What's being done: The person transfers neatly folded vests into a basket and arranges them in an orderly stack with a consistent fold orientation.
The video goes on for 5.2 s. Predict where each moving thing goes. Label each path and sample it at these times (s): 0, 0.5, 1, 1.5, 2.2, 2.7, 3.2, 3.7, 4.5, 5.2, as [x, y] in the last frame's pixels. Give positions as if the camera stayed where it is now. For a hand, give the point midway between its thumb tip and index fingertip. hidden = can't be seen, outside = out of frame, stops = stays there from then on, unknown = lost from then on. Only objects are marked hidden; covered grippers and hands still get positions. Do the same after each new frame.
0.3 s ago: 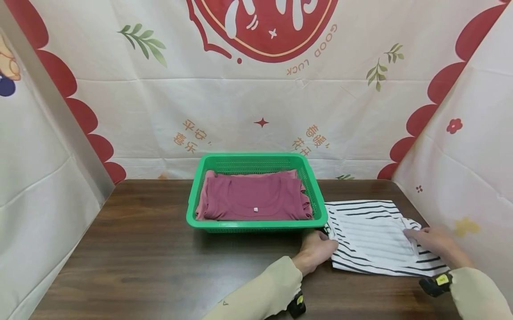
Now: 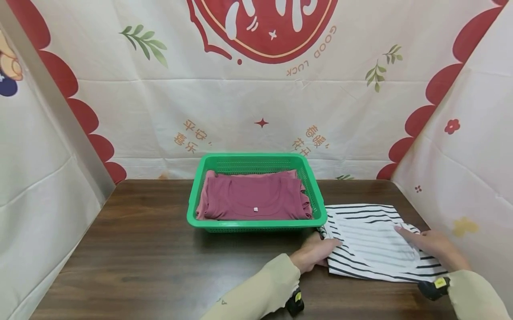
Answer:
black and white striped vest: [375, 243] [373, 243] [372, 242] [372, 246] [377, 248] [383, 250] [387, 249] [387, 244] [375, 229] [357, 218]
left hand: [345, 244] [339, 239] [341, 242] [340, 244] [342, 236] [350, 235] [355, 229] [358, 223] [345, 209] [322, 200]

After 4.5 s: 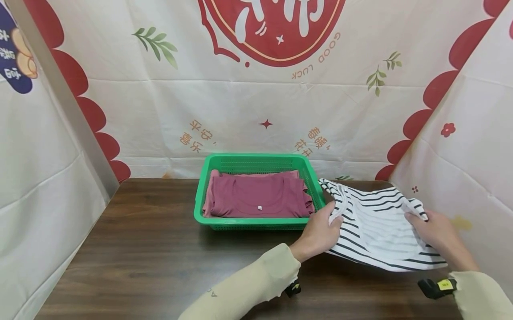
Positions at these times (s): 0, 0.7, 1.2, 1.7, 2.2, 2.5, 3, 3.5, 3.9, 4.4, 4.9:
black and white striped vest: [376, 227] [359, 216] [344, 209] [332, 203] [316, 198] [311, 197] [299, 194] [287, 190] [280, 188] [271, 181] [265, 181]
left hand: [348, 207] [326, 198] [309, 192] [297, 189] [281, 186] [273, 185] [265, 183] [254, 180] [247, 178] [237, 173] [233, 173]
right hand: [419, 217] [401, 206] [386, 196] [375, 189] [360, 187] [354, 186] [343, 182] [330, 174] [323, 171] [313, 167] [307, 169]

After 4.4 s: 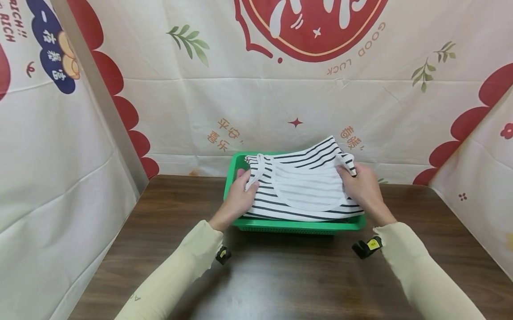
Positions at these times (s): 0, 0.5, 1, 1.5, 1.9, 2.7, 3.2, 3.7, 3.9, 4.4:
black and white striped vest: [301, 183] [295, 183] [293, 188] [292, 194] [292, 195] [291, 194] [289, 195] [287, 195] [287, 195] hidden
left hand: [265, 173] [262, 173] [261, 175] [258, 178] [259, 180] [252, 179] [265, 197] [261, 200] [261, 201] unknown
right hand: [347, 170] [340, 171] [334, 176] [336, 180] [339, 177] [341, 172] [328, 189] [328, 195] [328, 197] unknown

